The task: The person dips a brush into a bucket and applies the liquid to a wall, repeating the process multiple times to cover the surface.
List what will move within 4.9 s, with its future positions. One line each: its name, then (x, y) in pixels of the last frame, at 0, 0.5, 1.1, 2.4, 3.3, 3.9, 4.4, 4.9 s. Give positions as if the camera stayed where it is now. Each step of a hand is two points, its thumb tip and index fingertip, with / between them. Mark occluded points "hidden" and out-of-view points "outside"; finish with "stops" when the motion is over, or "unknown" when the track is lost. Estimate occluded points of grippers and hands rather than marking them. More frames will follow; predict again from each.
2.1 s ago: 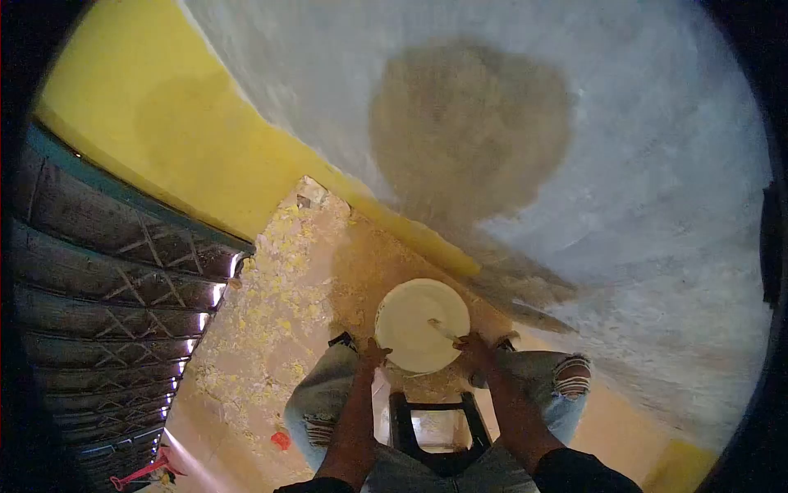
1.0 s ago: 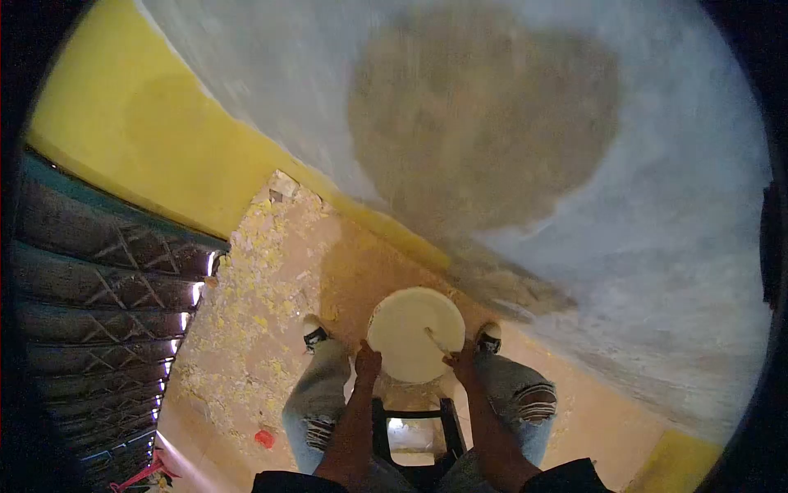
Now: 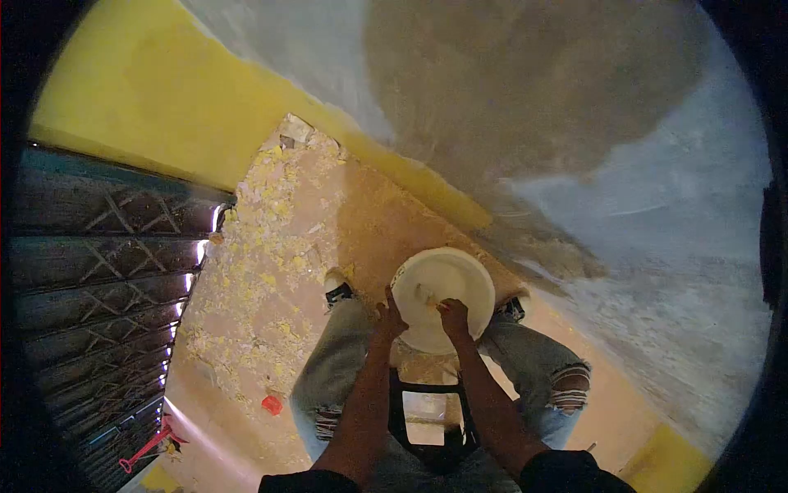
paintbrush with yellow and red handle: (432, 301) (420, 298) (415, 294) (427, 306) (420, 298) (427, 310) (425, 297) (440, 290)
right hand: (437, 308)/(441, 303) (422, 307)/(428, 295) (415, 295)/(417, 288) (438, 298)/(435, 299) (418, 299)/(421, 294) (435, 302)/(433, 306) (417, 295)/(418, 299) (434, 288)/(437, 287)

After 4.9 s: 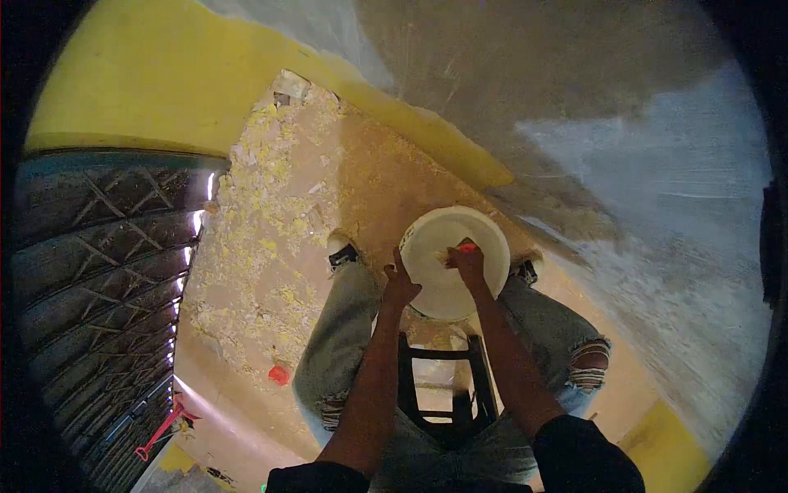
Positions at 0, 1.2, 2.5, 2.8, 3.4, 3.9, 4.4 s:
paintbrush with yellow and red handle: (454, 253) (425, 263) (429, 274) (427, 275) (439, 275) (446, 278) (432, 267)
right hand: (448, 250)/(451, 249) (421, 268)/(424, 264) (421, 270)/(427, 273) (419, 275)/(427, 276) (439, 273)/(446, 271) (447, 267)/(450, 275) (425, 267)/(433, 268)

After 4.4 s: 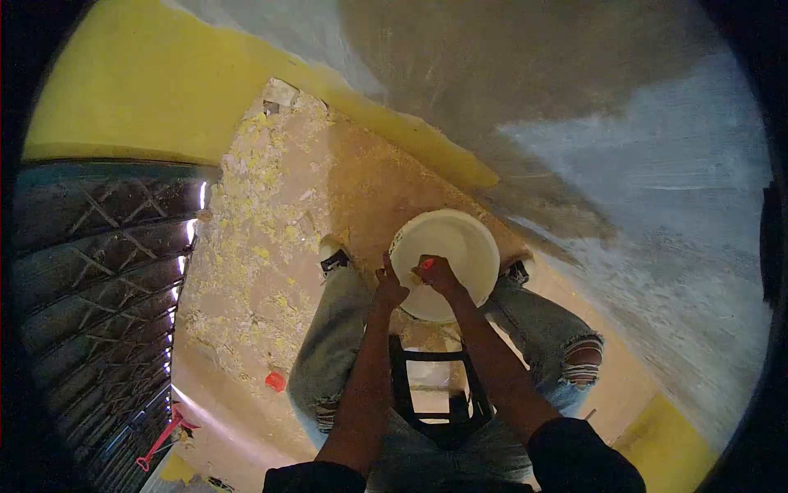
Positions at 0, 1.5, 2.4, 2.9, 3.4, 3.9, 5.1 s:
paintbrush with yellow and red handle: (421, 269) (474, 249) (472, 211) (528, 232) (502, 218) (474, 211) (495, 212)
white plastic bucket: (443, 265) (430, 287) stops
left hand: (403, 285)/(387, 251) (432, 291)/(425, 265) (449, 283)/(448, 263) (450, 281)/(450, 260) (448, 285)/(448, 264) (454, 276)/(452, 256) (450, 278)/(447, 256)
right hand: (414, 269)/(422, 270) (473, 251)/(466, 251) (474, 206)/(474, 212) (532, 234)/(522, 236) (499, 234)/(494, 226) (477, 221)/(470, 219) (502, 217)/(493, 219)

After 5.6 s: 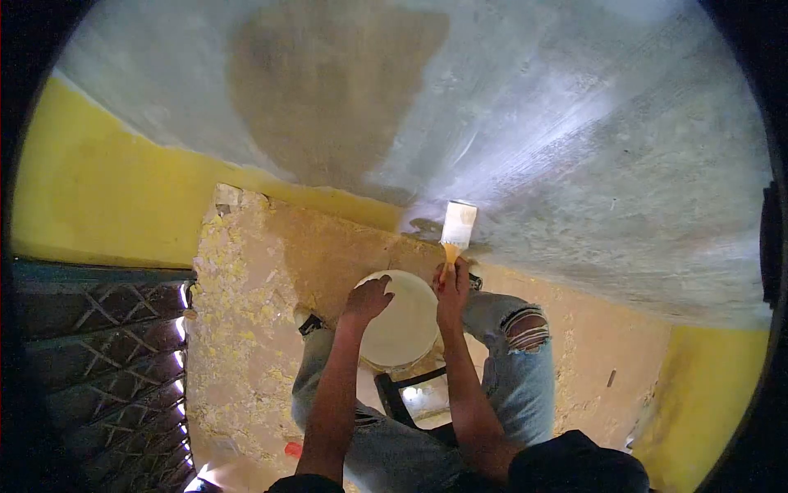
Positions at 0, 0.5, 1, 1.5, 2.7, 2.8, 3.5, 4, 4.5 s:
paintbrush with yellow and red handle: (453, 248) (421, 251) (469, 242) (473, 252) (445, 235) (434, 239) (581, 253) (524, 239) (555, 275)
left hand: (392, 296)/(387, 282) (403, 289)/(398, 275) (405, 290)/(403, 277) (412, 292)/(416, 283) (396, 285)/(397, 276) (394, 285)/(396, 275) (426, 305)/(430, 298) (481, 373)/(486, 363) (473, 407)/(474, 391)
right hand: (449, 263)/(443, 263) (423, 259)/(418, 261) (474, 246)/(463, 254) (470, 276)/(458, 271) (443, 253)/(434, 250) (434, 255)/(426, 253) (592, 271)/(564, 260) (518, 267)/(502, 261) (555, 282)/(530, 295)

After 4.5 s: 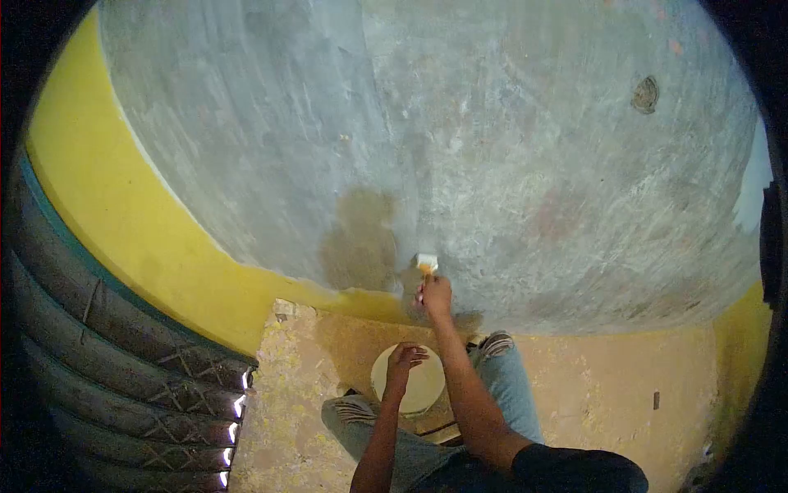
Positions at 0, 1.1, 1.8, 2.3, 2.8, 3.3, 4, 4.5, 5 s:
paintbrush with yellow and red handle: (426, 271) (424, 290) (428, 211) (425, 106) (416, 238) (398, 167) (431, 254) (440, 209) (454, 151)
left hand: (414, 348)/(418, 346) (412, 354)/(417, 352) (414, 344)/(420, 341) (408, 345)/(414, 341) (417, 354)/(423, 351) (419, 351)/(425, 349) (425, 348)/(430, 346) (432, 339)/(438, 337) (425, 339)/(431, 336)
right hand: (426, 273)/(419, 282) (425, 298)/(424, 298) (430, 216)/(422, 223) (427, 126)/(410, 134) (418, 251)/(414, 256) (401, 164)/(393, 174) (432, 267)/(428, 269) (443, 213)/(436, 220) (459, 172)/(442, 176)

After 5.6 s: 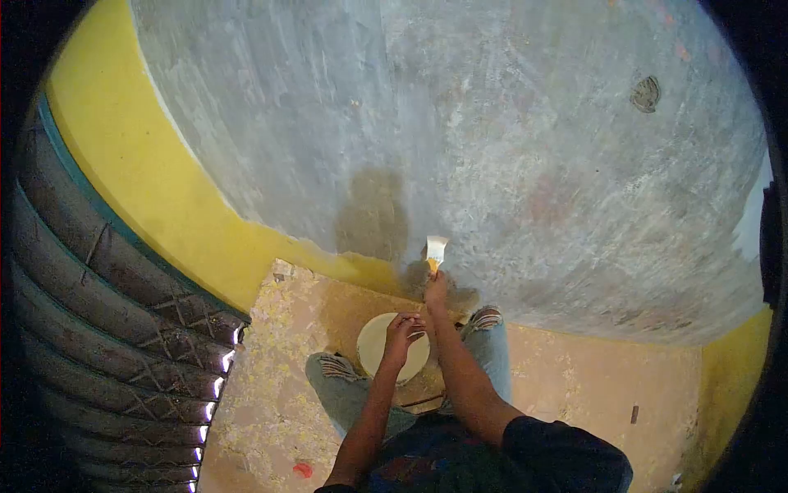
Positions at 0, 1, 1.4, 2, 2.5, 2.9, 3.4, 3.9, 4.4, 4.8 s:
paintbrush with yellow and red handle: (435, 261) (454, 205) (442, 267) (448, 186) (443, 245) (436, 254) (447, 202) (441, 253) (438, 276) (429, 313)
left hand: (413, 318)/(418, 317) (421, 300)/(427, 299) (419, 312)/(421, 310) (404, 302)/(408, 301) (404, 306)/(408, 304) (400, 310)/(404, 308) (392, 311)/(395, 307) (390, 320)/(394, 317) (404, 328)/(404, 323) (397, 360)/(397, 357)
right hand: (434, 271)/(432, 273) (455, 222)/(445, 221) (442, 273)/(441, 272) (451, 199)/(439, 203) (439, 257)/(433, 261) (437, 255)/(433, 263) (450, 215)/(442, 216) (439, 263)/(434, 268) (445, 287)/(437, 291) (437, 327)/(436, 325)

